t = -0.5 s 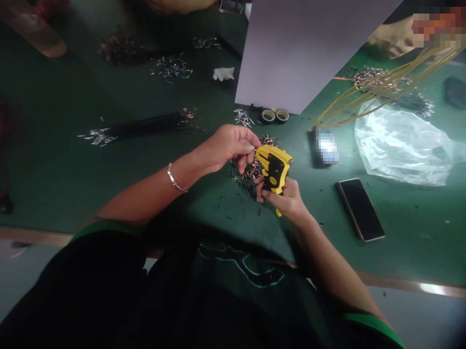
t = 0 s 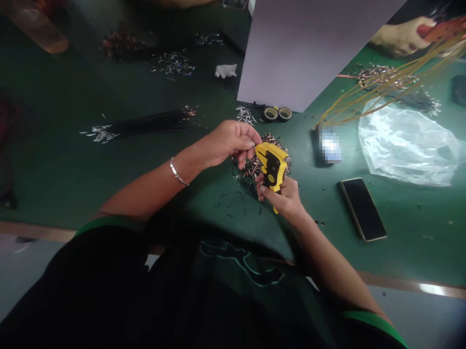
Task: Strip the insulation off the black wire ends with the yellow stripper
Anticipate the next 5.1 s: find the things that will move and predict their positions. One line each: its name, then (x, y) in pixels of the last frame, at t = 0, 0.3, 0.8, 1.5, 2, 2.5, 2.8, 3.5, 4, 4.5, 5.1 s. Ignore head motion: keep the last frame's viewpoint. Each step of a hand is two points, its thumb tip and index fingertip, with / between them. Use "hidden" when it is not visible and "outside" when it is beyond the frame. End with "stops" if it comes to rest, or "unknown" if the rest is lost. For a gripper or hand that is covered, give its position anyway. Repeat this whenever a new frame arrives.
yellow wire stripper: (273, 168) (272, 168) (267, 166) (293, 165) (287, 166) (287, 166) (283, 165) (283, 166) (284, 165) (284, 166) (280, 166)
short thin black wire: (253, 145) (254, 145) (249, 144) (261, 155) (267, 156) (267, 161) (265, 161) (264, 161) (267, 162) (267, 166) hidden
left hand: (259, 146)/(261, 146) (257, 148)/(259, 145) (256, 146)/(257, 143) (263, 160)/(265, 153) (268, 157)/(267, 151) (268, 161)/(268, 158) (266, 162)/(267, 160) (263, 159)/(266, 158) (263, 161)/(268, 158) (263, 168)/(267, 167) (261, 168)/(266, 169)
right hand: (259, 189)/(258, 183) (258, 187)/(257, 182) (258, 186)/(258, 182) (271, 188)/(269, 176) (268, 188)/(266, 176) (267, 189)/(267, 178) (266, 188)/(266, 180) (266, 188)/(265, 177) (265, 189)/(266, 179) (265, 189)/(265, 179) (261, 189)/(263, 183)

